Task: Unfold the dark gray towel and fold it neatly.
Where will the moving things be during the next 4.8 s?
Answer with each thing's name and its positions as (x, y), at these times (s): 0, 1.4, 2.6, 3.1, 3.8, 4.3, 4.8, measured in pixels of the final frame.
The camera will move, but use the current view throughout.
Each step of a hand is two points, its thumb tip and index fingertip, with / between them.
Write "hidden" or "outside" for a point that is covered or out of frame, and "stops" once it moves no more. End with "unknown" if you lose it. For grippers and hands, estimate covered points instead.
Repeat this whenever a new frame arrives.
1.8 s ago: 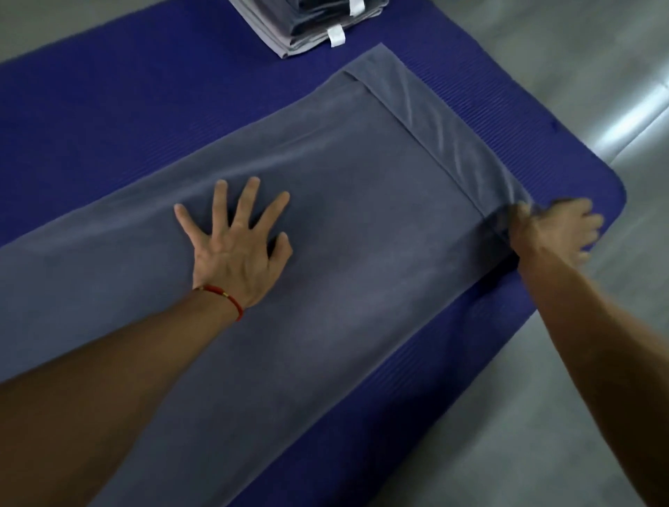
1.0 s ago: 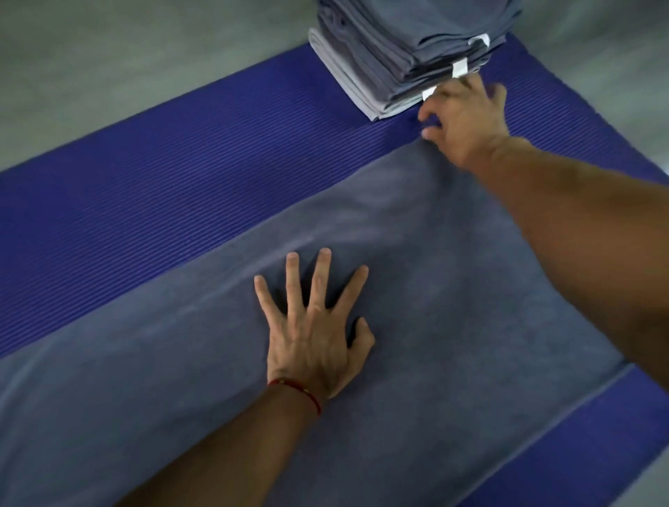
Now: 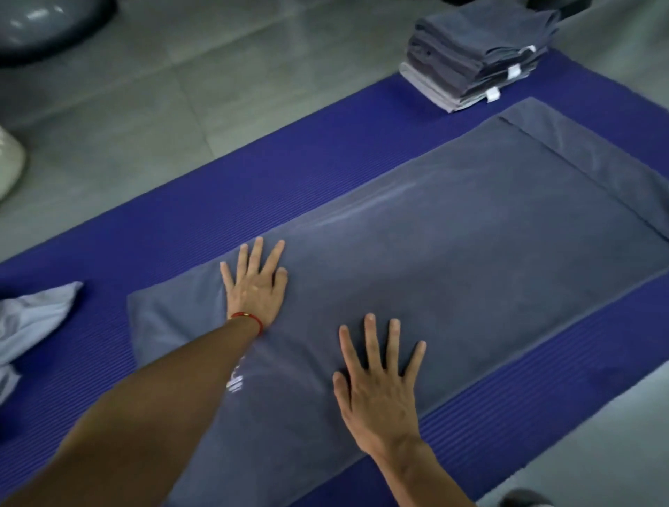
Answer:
dark gray towel: (392, 277) (411, 285) (507, 232) (500, 221) (542, 181) outside (249, 76)
left hand: (281, 268)/(280, 242) (210, 248)/(220, 241) (542, 82)/(544, 82) (549, 84)/(556, 84) outside outside outside
right hand: (338, 377)/(347, 333) (420, 346)/(427, 357) outside outside outside outside outside

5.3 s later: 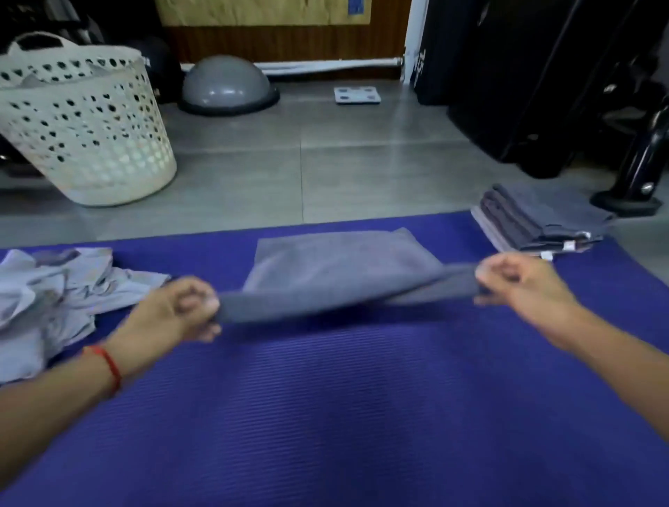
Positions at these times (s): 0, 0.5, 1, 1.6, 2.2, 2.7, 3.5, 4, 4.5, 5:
dark gray towel: (345, 277) (343, 395) (347, 402) (348, 395) (349, 395) (345, 388) (338, 392) (342, 379) (339, 391) (340, 388)
left hand: (212, 310)/(213, 308) outside (256, 317)/(254, 323) (266, 268)/(264, 274) (273, 294)/(261, 284) (306, 441)/(315, 401) (276, 390)/(280, 378) outside (250, 453)/(257, 442) (228, 467)/(229, 453)
right hand: (479, 275)/(479, 275) outside (433, 313)/(435, 308) (405, 263)/(414, 273) (389, 298)/(403, 278) (442, 412)/(442, 373) (383, 411)/(383, 388) outside (448, 467)/(454, 454) (476, 483)/(464, 476)

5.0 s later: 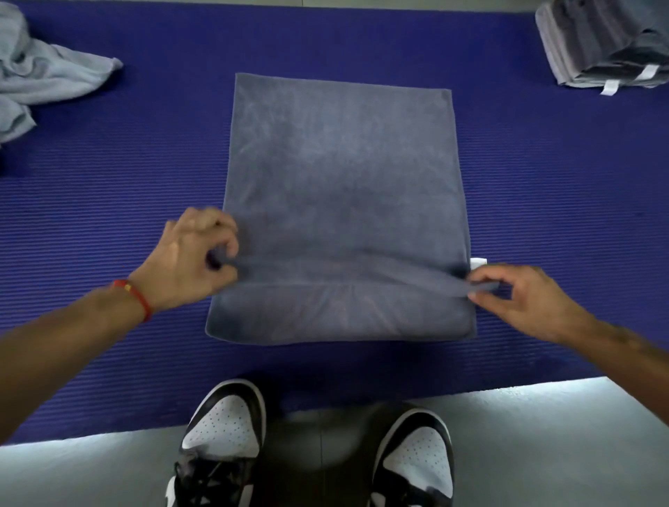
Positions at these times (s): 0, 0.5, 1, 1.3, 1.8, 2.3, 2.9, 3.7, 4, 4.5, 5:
dark gray towel: (345, 214) (344, 213) (349, 171) (348, 238) (350, 236) (354, 236) (350, 236) (352, 235) (349, 231) (290, 226) (285, 232)
left hand: (228, 273)/(228, 262) (218, 331)/(230, 315) (220, 164)/(212, 184) (210, 254)/(208, 269) (220, 173)/(213, 184) (232, 159)/(223, 164) (317, 282)/(333, 252) (319, 283)/(335, 251) (335, 253)/(342, 214) (246, 191)/(256, 168) (233, 187)/(223, 190)
right hand: (472, 300)/(465, 293) (471, 334)/(460, 306) (483, 192)/(475, 191) (478, 269)/(479, 274) (465, 180)/(472, 192) (459, 177)/(475, 184) (454, 214)/(470, 225) (462, 213)/(451, 221) (434, 186)/(442, 181) (319, 221)/(304, 200) (325, 216)/(314, 183)

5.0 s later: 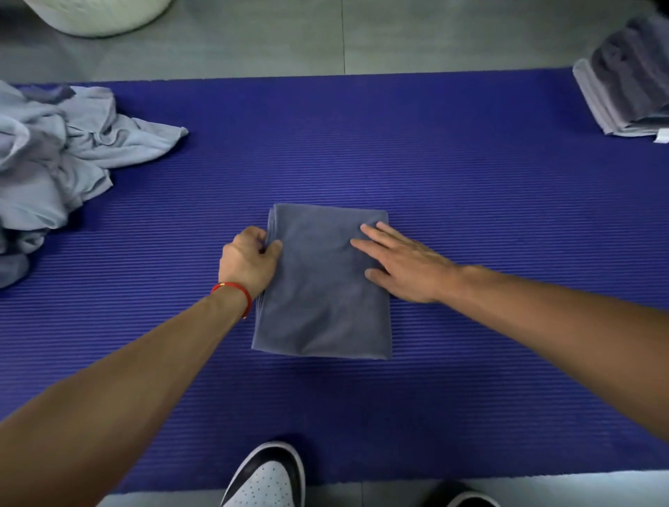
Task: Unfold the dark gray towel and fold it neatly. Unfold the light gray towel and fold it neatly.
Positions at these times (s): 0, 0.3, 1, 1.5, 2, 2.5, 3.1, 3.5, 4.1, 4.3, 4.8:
dark gray towel: (324, 282) (325, 282) (387, 256) (413, 234) (549, 115) (501, 98) stops
light gray towel: (23, 172) (23, 172) (23, 172) (23, 172) (23, 172) (23, 172) (23, 172) (23, 172) (23, 172) (23, 172) outside
left hand: (279, 242)/(269, 244) (287, 228)/(296, 195) (338, 269)/(327, 277) (373, 197)/(385, 160) (528, 39)/(536, 2) (465, 113)/(469, 78) (361, 268)/(364, 187) (362, 269)/(367, 187) (340, 285)/(342, 258) (208, 290)/(222, 265) (41, 169)/(65, 168)
right hand: (367, 271)/(356, 237) (366, 317)/(398, 309) (442, 259)/(461, 263) (486, 220)/(487, 223) outside (585, 101)/(588, 72) (393, 261)/(381, 200) (397, 262)/(380, 200) (357, 244)/(355, 214) (235, 239)/(231, 220) (174, 262)/(158, 258)

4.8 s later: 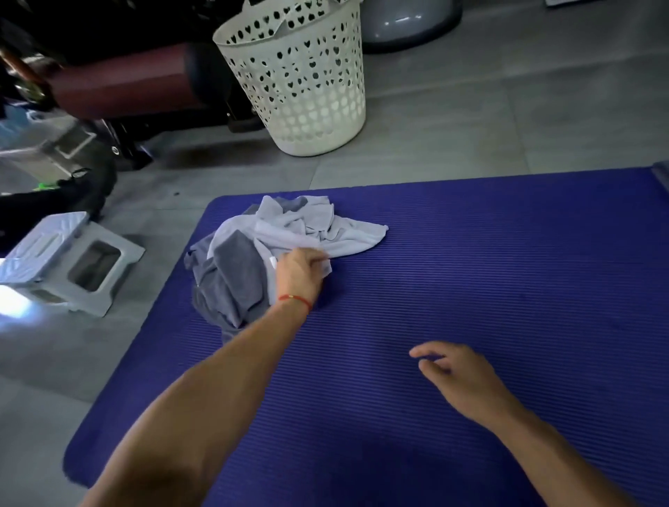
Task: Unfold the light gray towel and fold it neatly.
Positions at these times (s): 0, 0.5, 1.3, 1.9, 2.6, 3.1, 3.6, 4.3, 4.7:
light gray towel: (272, 243) (398, 325) (548, 435) (523, 409) (608, 437) (609, 438) outside outside outside
left hand: (315, 266)/(328, 266) (415, 351)/(410, 317) (458, 387)/(447, 360) (435, 345)/(427, 347) (586, 389)/(545, 328) (530, 322)/(544, 309) (589, 233)/(592, 236) outside outside
right hand: (419, 357)/(405, 351) (501, 369)/(481, 362) (581, 437)/(547, 416) (509, 287)/(505, 292) (654, 381)/(667, 382) outside outside unknown

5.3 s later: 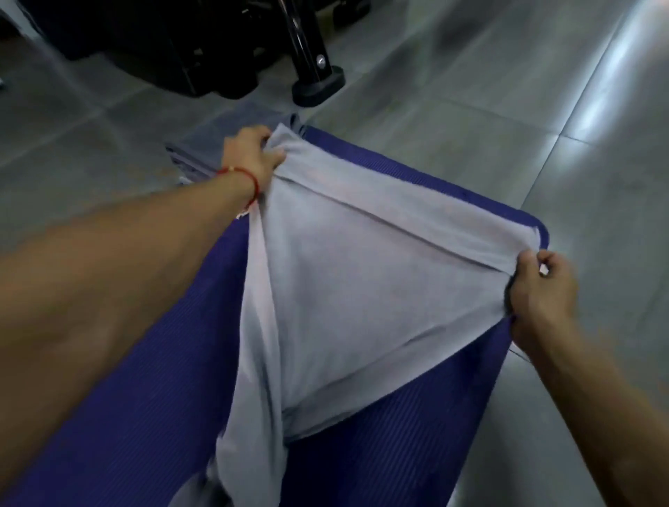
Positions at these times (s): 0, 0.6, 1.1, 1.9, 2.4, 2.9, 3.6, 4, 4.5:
light gray towel: (345, 303) (348, 327) (300, 381) (297, 336) (268, 343) (248, 368) (168, 503) outside outside
left hand: (283, 152)/(275, 149) outside/(291, 430) outside/(166, 473) (154, 440)/(157, 399) (146, 397)/(128, 394) (106, 479)/(109, 487) outside outside outside
right hand: (525, 251)/(517, 261) (324, 445)/(327, 410) (177, 474)/(156, 421) (242, 411)/(185, 402) (196, 284)/(203, 280) (184, 319)/(195, 312) outside outside outside

